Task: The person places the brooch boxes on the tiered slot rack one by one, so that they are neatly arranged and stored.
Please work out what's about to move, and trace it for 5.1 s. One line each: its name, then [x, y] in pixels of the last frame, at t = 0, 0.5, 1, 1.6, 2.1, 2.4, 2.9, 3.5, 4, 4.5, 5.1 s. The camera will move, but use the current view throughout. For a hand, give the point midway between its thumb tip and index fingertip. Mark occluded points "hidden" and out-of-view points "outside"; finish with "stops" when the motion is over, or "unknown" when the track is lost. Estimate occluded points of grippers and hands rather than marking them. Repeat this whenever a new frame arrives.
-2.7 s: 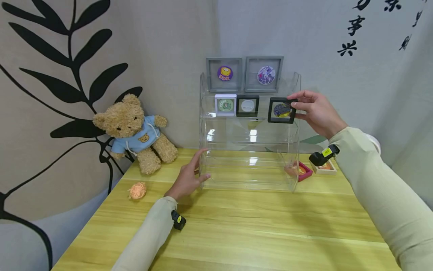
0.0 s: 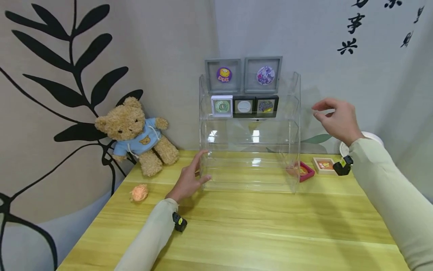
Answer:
pink brooch box: [304, 172] [304, 172] [303, 171] [302, 172] [305, 172] [307, 169] [310, 165] [316, 161] [322, 157] [323, 150] [316, 136]
right hand: [308, 111] [298, 153] [298, 172] [298, 171] [300, 174] [301, 172] [310, 158] [318, 154] [324, 151] [325, 143] [318, 130]

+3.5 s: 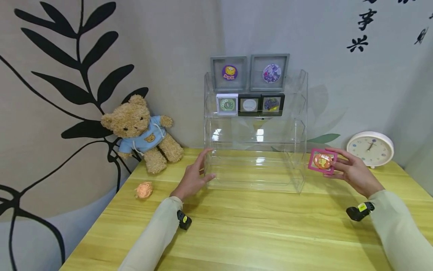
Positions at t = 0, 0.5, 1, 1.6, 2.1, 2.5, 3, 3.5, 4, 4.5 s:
pink brooch box: [323, 161] [330, 158] [331, 150] [324, 136] [302, 128] [280, 124] [251, 122] [239, 123] [234, 126] [234, 128]
right hand: [324, 154] [331, 151] [333, 143] [325, 130] [303, 120] [280, 116] [251, 116] [238, 116] [231, 122] [234, 124]

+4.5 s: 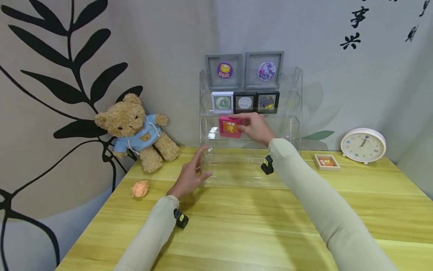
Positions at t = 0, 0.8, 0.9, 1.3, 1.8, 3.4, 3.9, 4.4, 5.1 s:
cream brooch box with orange badge: [327, 162] [327, 162] [327, 162] [327, 162] [327, 162] hidden [327, 163] [328, 154] [325, 135]
right hand: [230, 123] [234, 120] [234, 120] [240, 121] [290, 132] unknown

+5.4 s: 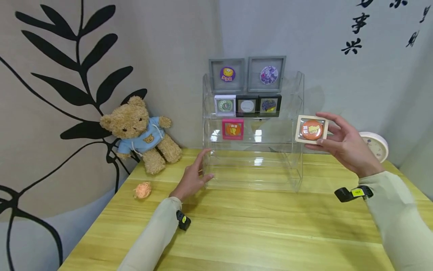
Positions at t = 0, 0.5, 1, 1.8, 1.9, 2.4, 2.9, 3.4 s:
cream brooch box with orange badge: [312, 129] [278, 122] [265, 120] [263, 126] [263, 126] [264, 127] [264, 128] hidden
right hand: [312, 127] [278, 118] [264, 117] [259, 124] [261, 124] [264, 121] [265, 120] unknown

